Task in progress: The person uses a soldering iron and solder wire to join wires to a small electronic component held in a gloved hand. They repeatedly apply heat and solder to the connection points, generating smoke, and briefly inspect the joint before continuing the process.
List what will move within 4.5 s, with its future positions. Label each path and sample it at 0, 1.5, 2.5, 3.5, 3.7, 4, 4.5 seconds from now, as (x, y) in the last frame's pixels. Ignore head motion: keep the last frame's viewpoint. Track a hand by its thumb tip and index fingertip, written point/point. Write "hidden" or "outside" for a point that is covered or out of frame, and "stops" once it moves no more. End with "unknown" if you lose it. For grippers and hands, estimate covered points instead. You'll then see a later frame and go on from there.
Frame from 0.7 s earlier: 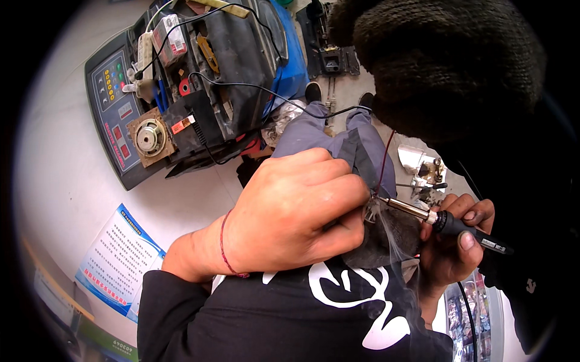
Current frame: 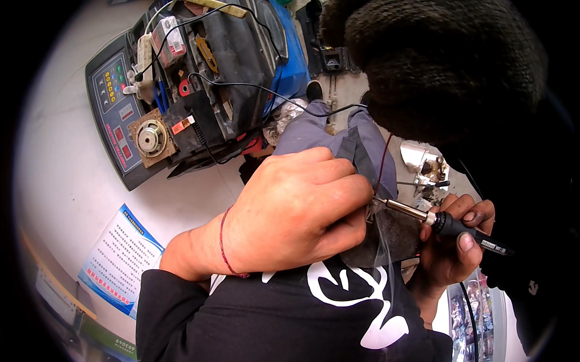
black-handled soldering iron: (440, 222) (488, 231) (450, 287) (447, 233) (448, 232) stops
thin silver solder wire: hidden (402, 278) (373, 314) (351, 224) (354, 221) (355, 224) (358, 219)
left hand: (338, 208)/(352, 201) (350, 262)/(364, 252) (346, 296)/(352, 294) (314, 233)/(323, 224) (319, 232)/(326, 223) (322, 234)/(324, 226) (321, 227)/(324, 218)
right hand: (468, 235)/(469, 214) (474, 292)/(496, 260) (375, 316)/(420, 333) (475, 256)/(475, 229) (477, 251)/(476, 226) (477, 247)/(477, 222) (479, 245)/(478, 220)

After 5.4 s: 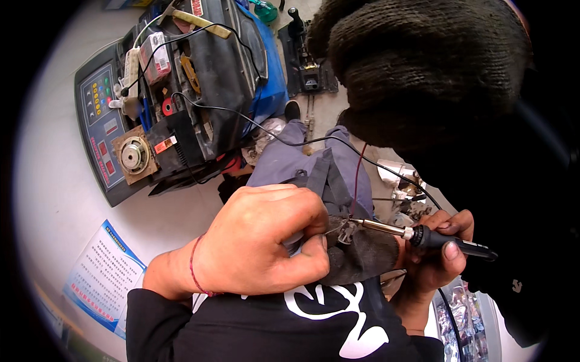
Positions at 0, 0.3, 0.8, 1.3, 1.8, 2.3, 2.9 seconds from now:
thin silver solder wire: (333, 230) (336, 230) (337, 226) (341, 220) (345, 218) stops
left hand: (305, 241)/(309, 232) (310, 238)/(311, 232) (313, 235)/(313, 229) (318, 229)/(320, 221) (323, 224)/(324, 218) (320, 229)/(321, 221) (326, 229)/(328, 221)

